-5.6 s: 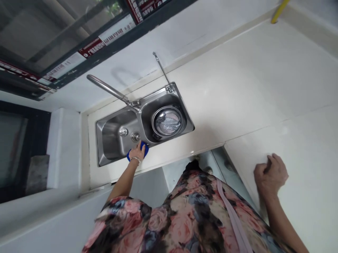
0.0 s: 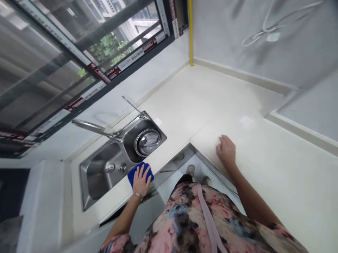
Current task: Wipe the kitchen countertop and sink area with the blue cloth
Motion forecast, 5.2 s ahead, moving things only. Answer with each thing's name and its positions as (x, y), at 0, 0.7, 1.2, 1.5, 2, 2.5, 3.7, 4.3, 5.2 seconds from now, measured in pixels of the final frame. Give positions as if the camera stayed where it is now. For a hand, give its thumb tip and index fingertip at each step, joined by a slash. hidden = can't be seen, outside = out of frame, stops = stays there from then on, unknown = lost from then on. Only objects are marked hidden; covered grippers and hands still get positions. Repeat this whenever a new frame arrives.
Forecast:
blue cloth: (140, 175) (170, 146) (165, 153) (149, 169) (143, 174) (124, 191) (104, 213) (154, 164) (181, 132)
left hand: (150, 174)/(150, 165) (182, 147)/(180, 138) (173, 154)/(172, 146) (159, 166)/(154, 159) (156, 171)/(147, 167) (131, 207)/(120, 198) outside (130, 205)/(132, 199) (135, 175)/(137, 172)
right hand: (220, 145)/(219, 137) (221, 146)/(221, 137) (197, 142)/(193, 131) (156, 156)/(148, 157) (151, 169)/(141, 168) (128, 192)/(119, 190) (106, 221)/(101, 223) (159, 170)/(151, 172) (178, 138)/(175, 131)

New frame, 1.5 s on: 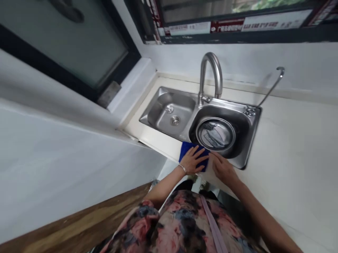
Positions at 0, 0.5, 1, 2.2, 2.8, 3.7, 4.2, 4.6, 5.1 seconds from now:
blue cloth: (194, 156) (186, 153) (162, 142) (142, 134) (202, 161) (269, 186) (270, 131) (277, 108) (274, 98)
left hand: (203, 168)/(207, 157) (196, 167)/(194, 153) (159, 158)/(160, 146) (84, 170)/(90, 163) (160, 159)/(164, 156) (180, 143)/(182, 141) stops
right hand: (214, 164)/(208, 154) (195, 159)/(191, 149) (165, 146)/(163, 137) (142, 139)/(139, 136) (199, 170)/(193, 161) (254, 182)/(263, 173) (256, 132)/(262, 125) (264, 110)/(269, 103) (264, 97)/(267, 92)

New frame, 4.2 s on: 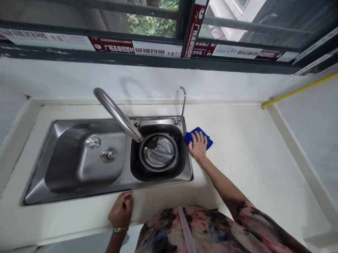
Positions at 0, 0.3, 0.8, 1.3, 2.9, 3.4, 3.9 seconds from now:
blue cloth: (198, 139) (194, 118) (190, 110) (207, 118) (172, 112) (163, 111) (161, 113)
right hand: (190, 142)/(191, 134) (188, 121)/(188, 114) (183, 110)/(184, 105) (200, 117)/(202, 112) (168, 113)/(165, 111) (160, 111)/(155, 107) (172, 138)/(163, 133)

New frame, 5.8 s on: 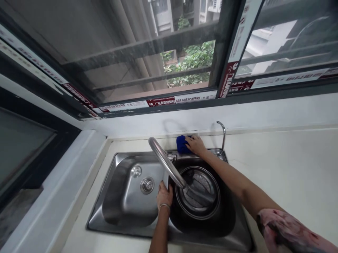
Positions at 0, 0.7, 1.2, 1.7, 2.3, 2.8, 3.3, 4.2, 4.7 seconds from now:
blue cloth: (186, 144) (216, 144) (216, 142) (231, 143) (252, 220) outside outside (266, 162) (242, 153)
right hand: (185, 144)/(184, 140) (215, 166)/(211, 164) (213, 143)/(207, 139) (224, 141)/(227, 135) (246, 213)/(242, 198) outside outside/(312, 247) (258, 157)/(261, 147) (229, 154)/(222, 144)

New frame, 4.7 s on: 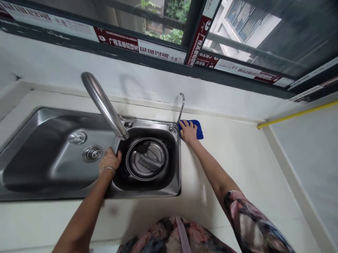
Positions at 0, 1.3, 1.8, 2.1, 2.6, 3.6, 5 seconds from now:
blue cloth: (191, 129) (187, 135) (182, 138) (181, 160) (214, 166) (213, 162) (214, 160)
left hand: (119, 150)/(112, 152) (120, 151)/(114, 151) (120, 151)/(113, 151) (120, 151)/(114, 150) (125, 151)/(122, 144) (174, 142)/(176, 131) (173, 142)/(179, 135)
right hand: (182, 130)/(179, 122) (187, 132)/(190, 123) (176, 136)/(179, 131) (176, 156)/(177, 151) (215, 157)/(218, 151) (216, 154)/(221, 151) (217, 152)/(222, 150)

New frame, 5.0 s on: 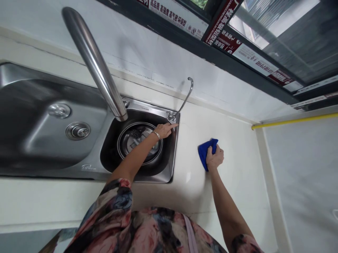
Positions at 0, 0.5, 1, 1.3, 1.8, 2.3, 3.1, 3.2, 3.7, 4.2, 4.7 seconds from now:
blue cloth: (208, 153) (207, 153) (207, 153) (206, 154) (198, 179) (197, 182) (197, 182) (197, 182) (198, 183) stops
left hand: (169, 131)/(177, 125) (168, 135)/(176, 130) (167, 143)/(175, 138) (166, 152)/(174, 149) (178, 185)/(178, 177) (178, 207)/(177, 197) (169, 179)/(165, 177) (162, 170)/(159, 172) (171, 173)/(168, 174) (173, 174)/(171, 176) (175, 169)/(174, 171)
right hand: (211, 147)/(215, 145) (211, 147)/(215, 144) (211, 147)/(215, 144) (210, 148)/(215, 145) (203, 174)/(207, 167) (202, 176)/(207, 169) (202, 176)/(206, 169) (202, 176)/(207, 169) (203, 176)/(207, 170) stops

